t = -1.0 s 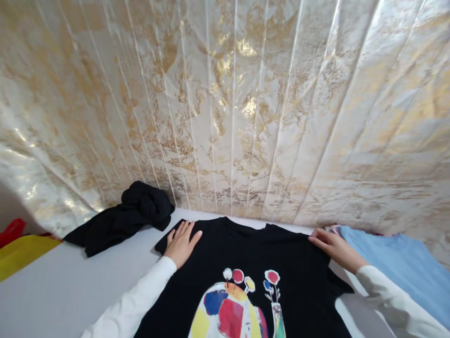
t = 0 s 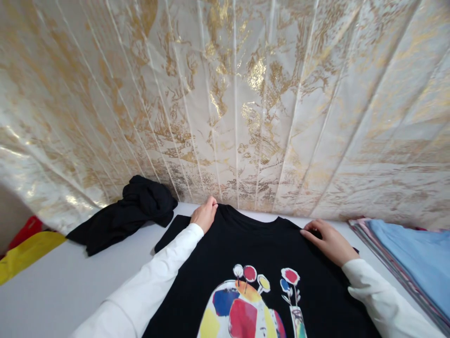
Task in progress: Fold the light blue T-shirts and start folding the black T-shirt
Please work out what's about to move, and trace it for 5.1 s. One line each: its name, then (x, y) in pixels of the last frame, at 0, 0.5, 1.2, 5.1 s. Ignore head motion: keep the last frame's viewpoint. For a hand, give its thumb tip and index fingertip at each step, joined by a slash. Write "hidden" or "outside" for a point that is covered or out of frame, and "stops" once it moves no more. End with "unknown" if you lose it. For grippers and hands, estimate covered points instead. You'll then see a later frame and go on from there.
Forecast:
black T-shirt with elephant print: (252, 305) (252, 301) (250, 303) outside
left hand: (220, 210)/(217, 206) (213, 209)/(212, 208) outside/(326, 284) (159, 304)/(154, 308)
right hand: (303, 226)/(306, 232) (311, 225)/(313, 231) (292, 213)/(291, 211) unknown

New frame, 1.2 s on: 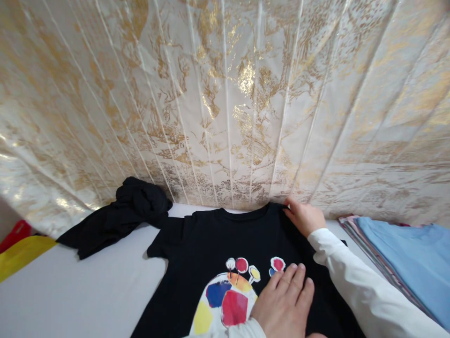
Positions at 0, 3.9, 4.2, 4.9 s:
black T-shirt with elephant print: (243, 302) outside outside outside
left hand: outside/(314, 280) (151, 308)/(146, 312) (159, 297)/(146, 312) (166, 288)/(164, 298)

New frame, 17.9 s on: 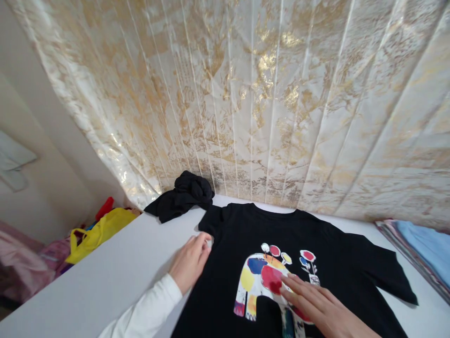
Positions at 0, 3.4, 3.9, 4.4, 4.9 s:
black T-shirt with elephant print: (281, 289) (279, 313) (277, 310) (281, 311) (277, 303)
right hand: (305, 332)/(278, 291) outside outside outside outside

